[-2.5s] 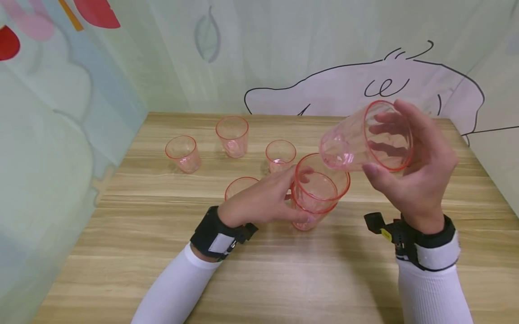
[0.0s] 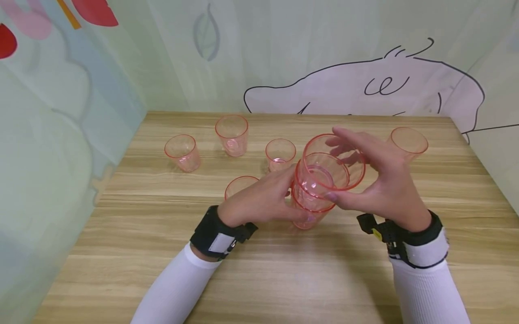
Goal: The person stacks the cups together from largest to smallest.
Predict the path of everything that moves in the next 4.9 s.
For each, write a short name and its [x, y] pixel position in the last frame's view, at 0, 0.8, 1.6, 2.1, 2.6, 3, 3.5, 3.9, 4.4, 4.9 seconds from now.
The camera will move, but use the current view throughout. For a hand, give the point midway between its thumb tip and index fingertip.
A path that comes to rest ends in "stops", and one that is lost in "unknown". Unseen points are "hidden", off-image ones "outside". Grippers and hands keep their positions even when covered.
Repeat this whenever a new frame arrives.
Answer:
right hand: [321, 161] [316, 162] [317, 166] [322, 165] [325, 164] [333, 158] [341, 146] [348, 140] [352, 138] [356, 138]

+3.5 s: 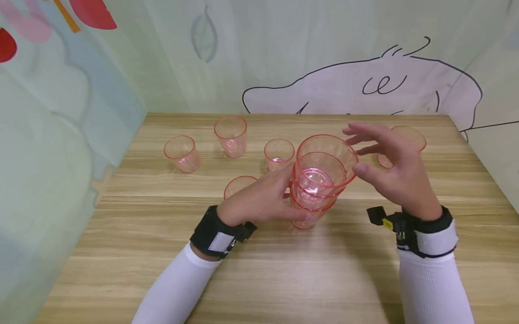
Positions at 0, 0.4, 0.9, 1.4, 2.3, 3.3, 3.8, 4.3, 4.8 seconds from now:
right hand: [338, 145] [344, 139] [349, 137] [352, 137] [361, 134] [367, 132] [368, 132] [371, 132] [373, 132]

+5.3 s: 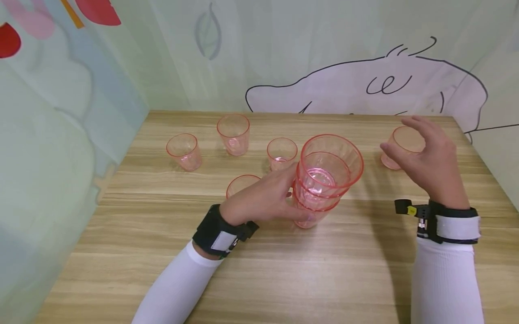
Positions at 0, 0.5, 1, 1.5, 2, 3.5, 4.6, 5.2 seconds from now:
transparent pink plastic cup: [403, 147] [403, 147] [403, 147] [403, 147] [403, 147] [404, 148] [406, 145] [413, 131]
right hand: [382, 134] [384, 133] [389, 133] [392, 134] [393, 135] [398, 139] [402, 139] [405, 127]

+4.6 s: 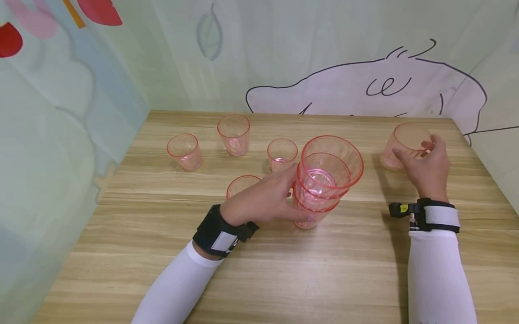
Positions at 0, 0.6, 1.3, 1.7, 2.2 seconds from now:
transparent pink plastic cup: [405, 147] [413, 132] [417, 125] [417, 120] [417, 118]
right hand: [401, 140] [405, 128] [415, 122] [417, 118] [418, 116]

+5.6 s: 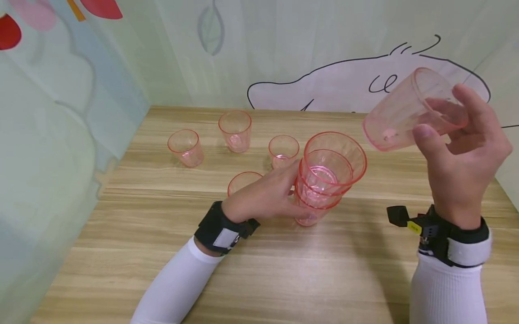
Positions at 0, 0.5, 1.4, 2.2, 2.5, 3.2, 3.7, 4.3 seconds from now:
transparent pink plastic cup: [414, 111] [415, 110] [413, 113] [408, 115] [404, 117] [400, 121] [396, 123] [376, 131]
right hand: [417, 112] [419, 114] [418, 119] [416, 123] [412, 125] [405, 128] [401, 129] [380, 134]

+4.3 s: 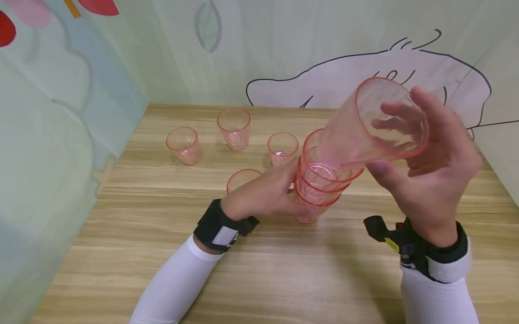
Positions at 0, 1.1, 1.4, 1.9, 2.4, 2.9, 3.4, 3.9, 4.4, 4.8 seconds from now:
transparent pink plastic cup: [374, 128] [359, 136] [355, 137] [342, 144] [339, 148] stops
right hand: [378, 130] [360, 135] [355, 135] [344, 139] [340, 141] [338, 144] [337, 146] [325, 154] [321, 160] [319, 161]

